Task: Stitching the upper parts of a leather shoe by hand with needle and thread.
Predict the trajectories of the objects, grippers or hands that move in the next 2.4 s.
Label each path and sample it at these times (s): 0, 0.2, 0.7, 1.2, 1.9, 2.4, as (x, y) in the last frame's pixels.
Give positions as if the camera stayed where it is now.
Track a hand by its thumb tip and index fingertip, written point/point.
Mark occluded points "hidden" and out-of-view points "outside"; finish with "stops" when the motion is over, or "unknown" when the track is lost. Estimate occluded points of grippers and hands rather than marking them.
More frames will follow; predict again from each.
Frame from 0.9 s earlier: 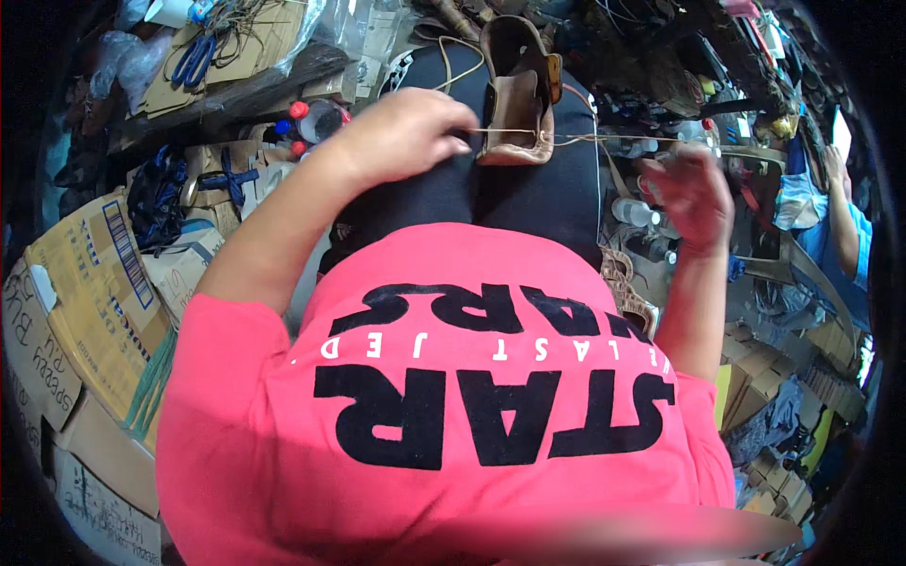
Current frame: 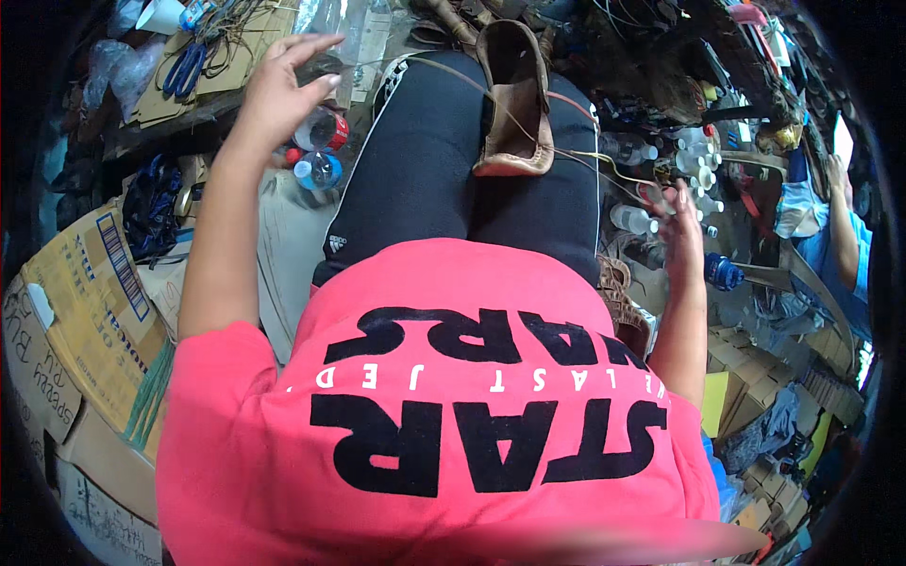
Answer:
needle with tan thread: (602, 160) (587, 156) (565, 163) (567, 153) (570, 152) (560, 148)
left hand: (351, 70)/(353, 53) (504, 175)/(510, 131) (523, 178)/(530, 159) (536, 111)/(536, 71) (542, 127)/(558, 127) (542, 133)/(560, 129)
right hand: (683, 190)/(672, 178) (629, 146)/(629, 135) (580, 177)/(607, 180) (599, 173)/(583, 153) (597, 173)/(583, 153) (589, 165)/(571, 147)

